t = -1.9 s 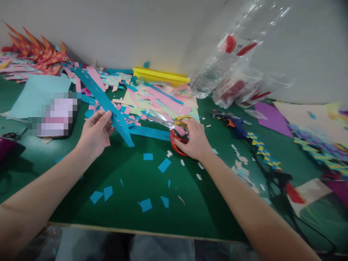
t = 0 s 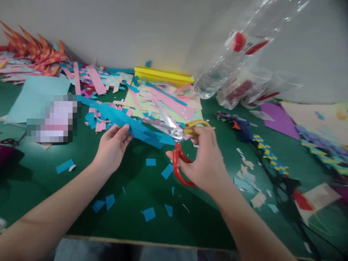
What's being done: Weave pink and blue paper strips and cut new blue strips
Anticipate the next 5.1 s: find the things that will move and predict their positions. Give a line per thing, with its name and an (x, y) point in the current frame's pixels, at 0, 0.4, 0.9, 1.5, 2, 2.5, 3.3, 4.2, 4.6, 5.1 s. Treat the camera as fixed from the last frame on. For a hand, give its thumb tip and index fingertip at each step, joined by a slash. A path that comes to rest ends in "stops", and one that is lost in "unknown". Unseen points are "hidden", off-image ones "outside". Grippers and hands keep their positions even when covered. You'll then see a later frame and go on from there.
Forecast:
scissors with red and yellow handles: (179, 135) (167, 147) stops
long blue paper strip: (126, 122) (129, 123) (127, 122) (125, 120) (126, 121) (126, 119) (132, 124) (135, 128) (135, 129) (136, 125)
left hand: (129, 125)/(125, 128) (134, 127)/(132, 126) (132, 128)/(129, 126) (131, 128)/(129, 123) (133, 128)/(129, 123) (133, 127)/(130, 121) (136, 131)/(133, 127) (146, 141)/(143, 138) (144, 138)/(143, 139) (143, 137)/(142, 140)
right hand: (170, 152)/(186, 132) (165, 158)/(174, 139) (166, 157)/(174, 139) (163, 161)/(172, 141) (166, 161)/(170, 143) (168, 160)/(170, 142) (162, 160)/(169, 143) (163, 164)/(167, 142) stops

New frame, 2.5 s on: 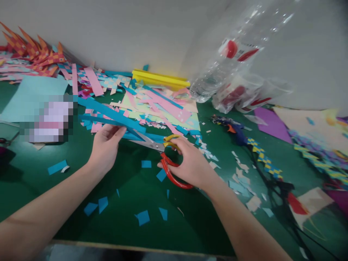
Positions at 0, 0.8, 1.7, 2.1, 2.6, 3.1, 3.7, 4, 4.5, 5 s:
long blue paper strip: (121, 120) (127, 125) (130, 130) (130, 130) (131, 126) (131, 127) (132, 128) (132, 127) (134, 130) (134, 132)
left hand: (128, 128)/(125, 122) (131, 132)/(128, 128) (141, 142)/(138, 140) (139, 139)/(138, 141) (137, 138)/(137, 142) (137, 137)/(136, 144) (140, 139)/(139, 145) (140, 140)/(138, 147) (143, 141)/(139, 148) (144, 143)/(140, 150)
right hand: (163, 162)/(166, 144) (157, 162)/(164, 144) (158, 166)/(163, 144) (159, 164)/(164, 145) (159, 165)/(163, 146) (159, 166)/(163, 149) (159, 166)/(162, 147) (159, 165)/(164, 150) (160, 166)/(162, 146) (159, 166)/(162, 150)

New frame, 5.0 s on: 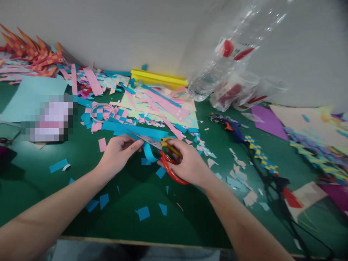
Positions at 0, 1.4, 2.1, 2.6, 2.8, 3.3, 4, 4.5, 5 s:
scissors with red and yellow handles: (160, 146) (168, 136) (163, 139) (180, 130) (173, 131) (178, 131) stops
long blue paper strip: (134, 130) (143, 118) (125, 130) (120, 133) (130, 143) (134, 136) (152, 160) (155, 162) (154, 164)
left hand: (143, 140)/(140, 148) (117, 126)/(98, 106) (105, 125)/(106, 110) (119, 127)/(113, 110) (125, 131)/(120, 113) (133, 135)/(127, 116) (155, 161)/(156, 159) (155, 163)/(154, 162) (153, 167)/(152, 163)
right hand: (158, 163)/(161, 148) (166, 155)/(174, 134) (164, 154)/(171, 133) (177, 140)/(195, 124) (173, 143)/(175, 131) (161, 155)/(155, 153) (171, 154)/(160, 149) (162, 161)/(154, 157) (159, 165)/(154, 169)

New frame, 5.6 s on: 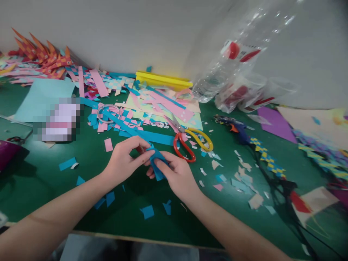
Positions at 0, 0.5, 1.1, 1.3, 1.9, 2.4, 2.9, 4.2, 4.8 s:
long blue paper strip: (157, 161) (167, 158) (153, 88) (150, 72) (153, 73) stops
narrow blue paper strip: (125, 128) (125, 128) (125, 128) (125, 128) (125, 128) (117, 131) (115, 136) (113, 134) (113, 134)
wide blue paper strip: (153, 137) (153, 137) (153, 137) (153, 137) (147, 135) (144, 135) (143, 134) (143, 150) (146, 143)
left hand: (153, 154)/(149, 155) (162, 167)/(160, 169) (164, 175)/(167, 176) (163, 174)/(166, 176) (150, 160)/(157, 147) (147, 158)/(151, 149) (151, 161)/(149, 162) (138, 133)/(127, 146) (138, 131)/(136, 139)
right hand: (153, 160)/(147, 160) (165, 149)/(165, 150) (153, 101)/(152, 111) (148, 97)/(148, 82) (155, 137)/(150, 131) (156, 138)/(154, 138) (153, 138)/(152, 143) (145, 145)/(145, 147) (154, 148)/(155, 145)

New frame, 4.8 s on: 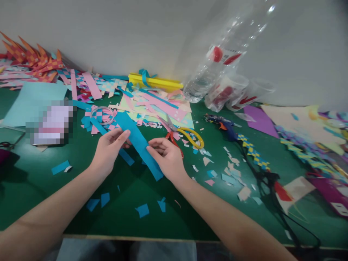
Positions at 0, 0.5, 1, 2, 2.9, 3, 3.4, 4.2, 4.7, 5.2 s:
wide blue paper strip: (139, 144) (127, 133) (125, 131) (130, 137) (115, 140) (114, 141) (124, 149) (176, 125) (185, 142) (185, 151)
left hand: (131, 132)/(129, 140) (128, 129)/(127, 135) (126, 128)/(125, 134) (138, 139)/(140, 138) (121, 128)/(123, 126) (122, 128)/(125, 128) (140, 144)/(138, 144) (149, 156)/(149, 144) (148, 154)/(146, 149) (144, 151)/(143, 151)
right hand: (147, 148)/(148, 145) (142, 158)/(146, 143) (149, 152)/(152, 132) (149, 146)/(149, 145) (139, 165)/(135, 160) (142, 165)/(136, 162) (129, 182)/(129, 172) (154, 147)/(156, 147) (153, 147)/(155, 146) (147, 150)/(149, 151)

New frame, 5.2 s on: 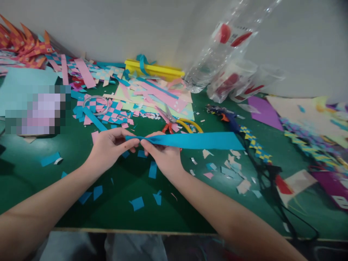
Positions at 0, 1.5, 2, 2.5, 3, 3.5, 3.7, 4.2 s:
wide blue paper strip: (182, 141) (164, 130) (149, 121) (139, 144) (140, 142) (140, 141) stops
left hand: (138, 142)/(137, 142) (126, 128)/(124, 133) (112, 118)/(106, 106) (133, 141)/(136, 145) (136, 142)/(134, 146) (136, 142)/(131, 146) stops
right hand: (141, 141)/(144, 142) (156, 128)/(160, 141) (163, 124)/(166, 139) (139, 150)/(139, 142) (140, 145)/(141, 144) (140, 142)/(141, 145) (143, 139)/(141, 138) (145, 138)/(153, 148)

